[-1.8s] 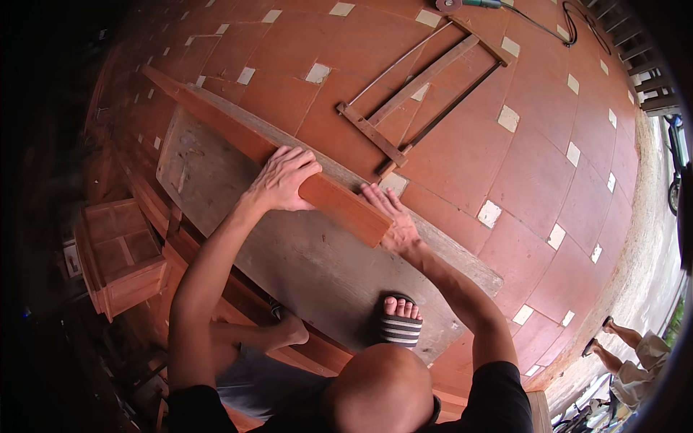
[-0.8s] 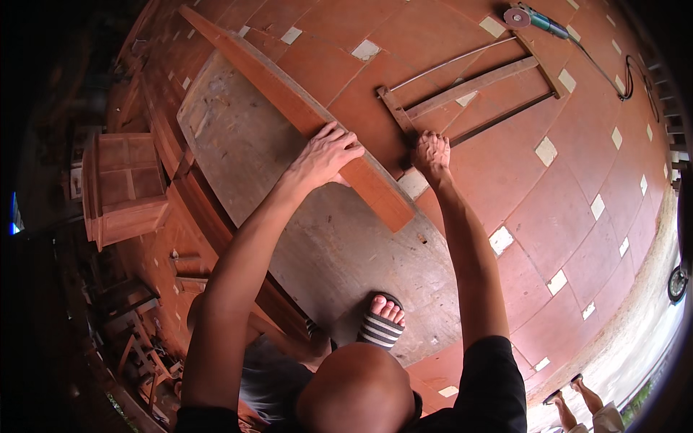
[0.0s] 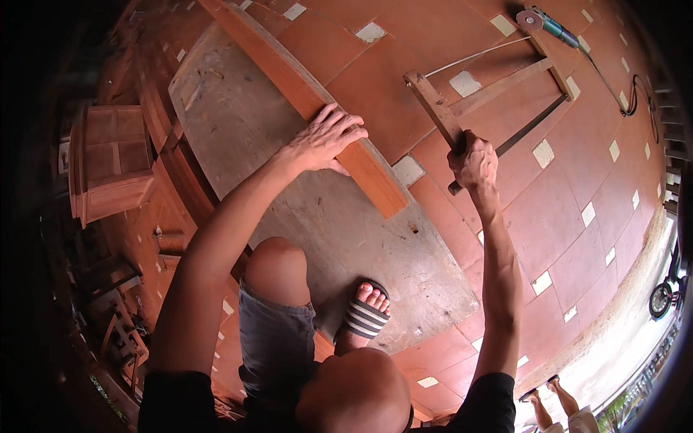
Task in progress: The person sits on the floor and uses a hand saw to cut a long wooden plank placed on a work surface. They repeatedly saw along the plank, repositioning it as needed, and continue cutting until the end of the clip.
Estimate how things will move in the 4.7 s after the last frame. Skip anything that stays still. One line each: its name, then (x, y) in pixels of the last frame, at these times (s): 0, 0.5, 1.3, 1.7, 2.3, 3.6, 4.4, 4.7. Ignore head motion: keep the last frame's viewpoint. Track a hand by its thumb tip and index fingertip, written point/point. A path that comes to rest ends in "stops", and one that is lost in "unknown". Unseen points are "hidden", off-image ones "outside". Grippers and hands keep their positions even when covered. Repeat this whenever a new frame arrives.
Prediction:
wooden frame bow saw: (501, 88) (559, 143) (572, 150) (511, 181) (448, 218) (422, 207) (416, 206) (417, 202)
long reddish wooden plank: (290, 79) (269, 77) (288, 75) (290, 83) (295, 86) (306, 89) (313, 92) (317, 95)
left hand: (345, 171)/(362, 135) (345, 174)/(357, 139) (359, 173)/(373, 144) (357, 174)/(371, 144) (359, 168)/(372, 138) (368, 168)/(381, 142) stops
right hand: (459, 153)/(463, 149) (529, 247)/(531, 258) (547, 243)/(539, 261) (468, 306)/(460, 320) (404, 345)/(402, 359) (379, 313)/(378, 322) (369, 311)/(369, 323) (370, 303)/(371, 316)

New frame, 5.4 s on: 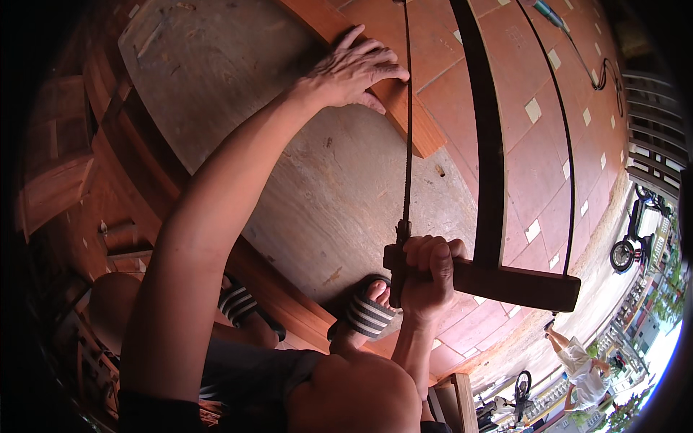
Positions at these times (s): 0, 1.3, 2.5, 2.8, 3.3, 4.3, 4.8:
wooden frame bow saw: (487, 121) (485, 121) (488, 122) (488, 138) (491, 104) (498, 185) (490, 86)
long reddish wooden plank: (330, 24) (332, 29) (337, 29) (329, 21) (346, 26) (331, 17) (333, 18)
left hand: (378, 106)/(402, 76) (379, 107)/(404, 76) (385, 45)/(326, 25) (380, 40)/(309, 25) (386, 37)/(322, 22) (382, 37)/(318, 22) (386, 40)/(316, 27)
right hand: (443, 246)/(437, 265) (446, 244)/(436, 262) (448, 242)/(441, 258) (443, 277)/(436, 291) (452, 184)/(446, 206) (433, 356)/(421, 360) (456, 174)/(445, 193)

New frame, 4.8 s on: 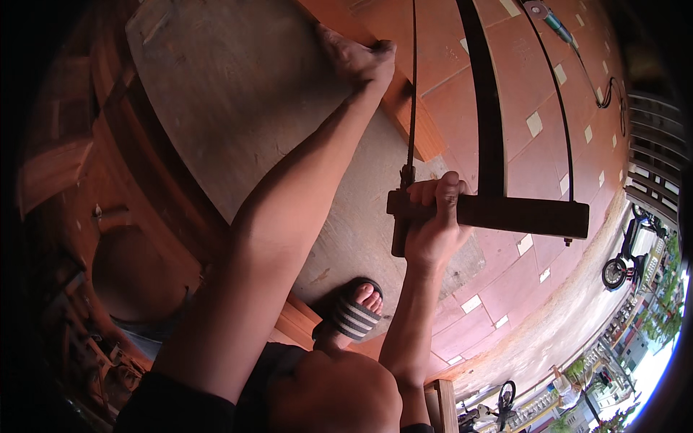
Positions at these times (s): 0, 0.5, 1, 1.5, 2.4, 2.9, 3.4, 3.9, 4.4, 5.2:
wooden frame bow saw: (487, 95) (481, 137) (490, 192) (482, 140) (488, 175) (485, 181) (474, 77) (533, 97) (558, 129) (558, 126)
long reddish wooden plank: (336, 18) (337, 23) (346, 23) (338, 24) (347, 26) (343, 25) (319, 10) outside (347, 55) (345, 41)
left hand: (387, 43)/(318, 26) (386, 43)/(319, 21) (388, 43)/(323, 22) (383, 40)/(316, 21) (386, 40)/(331, 21) (387, 38)/(331, 21) (387, 46)/(319, 30) (398, 82)/(335, 63) (444, 167)/(381, 146) (420, 197)/(447, 178)
right hand: (446, 182)/(434, 200) (434, 267)/(423, 282) (418, 350)/(409, 353) (436, 270)/(422, 280) (415, 329)/(412, 320) (416, 334)/(407, 328) (443, 191)/(440, 181) (512, 216)/(513, 216) (536, 206)/(530, 205) (543, 210)/(540, 208)

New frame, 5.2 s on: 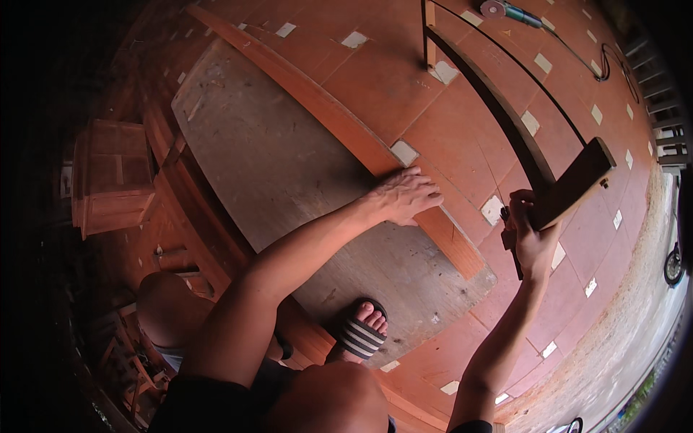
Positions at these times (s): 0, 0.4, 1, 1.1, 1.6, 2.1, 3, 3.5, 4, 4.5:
wooden frame bow saw: (498, 106) (473, 94) (458, 73) (459, 66) (437, 63) (426, 95) (336, 89) stops
long reddish wooden plank: (319, 105) (294, 90) (283, 76) (290, 71) (300, 74) (286, 76) (290, 75) (292, 76) stops
left hand: (414, 221)/(434, 198) (412, 222)/(440, 189) (322, 117)/(325, 76) (329, 117)/(331, 79) (333, 120)/(340, 85) (318, 123)/(324, 92) (324, 120)/(330, 89) (324, 120)/(330, 90) unknown
right hand: (514, 198)/(512, 197) (508, 193)/(508, 199) (499, 172)/(502, 180) (499, 167)/(505, 171) (462, 162)/(469, 187) (409, 204)/(412, 224) (304, 196)/(313, 221) (301, 197)/(310, 221) (307, 184)/(316, 207) (301, 195)/(310, 216)

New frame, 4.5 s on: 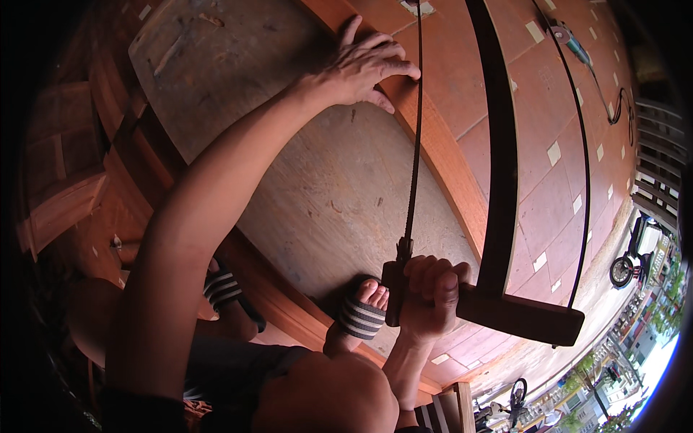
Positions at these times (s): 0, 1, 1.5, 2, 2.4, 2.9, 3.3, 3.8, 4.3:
wooden frame bow saw: (502, 130) (503, 98) (506, 153) (502, 109) (508, 168) (505, 169) (507, 98) (511, 168) (505, 179)
long reddish wooden plank: (362, 38) (361, 30) (363, 31) (363, 30) (364, 27) (361, 27) (369, 26) (367, 26) (364, 24)
left hand: (386, 105)/(413, 74) (389, 80)/(405, 39) (394, 34)/(338, 17) (393, 34)/(334, 16) (392, 33)/(335, 16) (397, 32)/(336, 10) (395, 31)/(337, 10) (398, 25)/(319, 13) (396, 29)/(333, 12)
right hand: (452, 277)/(442, 291) (466, 188)/(459, 211) (453, 307)/(443, 320) (464, 205)/(453, 227) (445, 336)/(432, 344) (444, 332)/(433, 343) (469, 192)/(460, 213) (441, 338)/(429, 346) (436, 361)/(426, 362)

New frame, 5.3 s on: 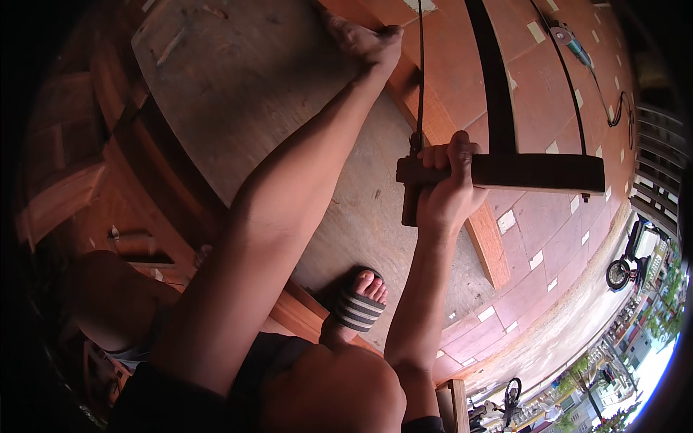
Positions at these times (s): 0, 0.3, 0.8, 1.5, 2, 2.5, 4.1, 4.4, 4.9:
wooden frame bow saw: (494, 74) (495, 150) (494, 88) (497, 101) (498, 90) (490, 156) (500, 51) stops
long reddish wooden plank: (366, 22) (358, 20) (360, 22) (365, 24) (369, 23) (365, 24) (329, 7) outside outside
left hand: (392, 25)/(336, 8) (390, 24)/(340, 8) (390, 27)/(331, 13) (386, 23)/(321, 11) (396, 25)/(341, 9) (393, 26)/(329, 10) (375, 22)/(315, 12) (364, 14)/(314, 6) outside
right hand: (461, 144)/(453, 168) (437, 314)/(428, 323) (458, 177)/(448, 194) (451, 188)/(442, 206) (458, 168)/(448, 191) (430, 330)/(419, 335) (497, 131)/(501, 124) (485, 150)/(491, 145) (439, 191)/(462, 173)

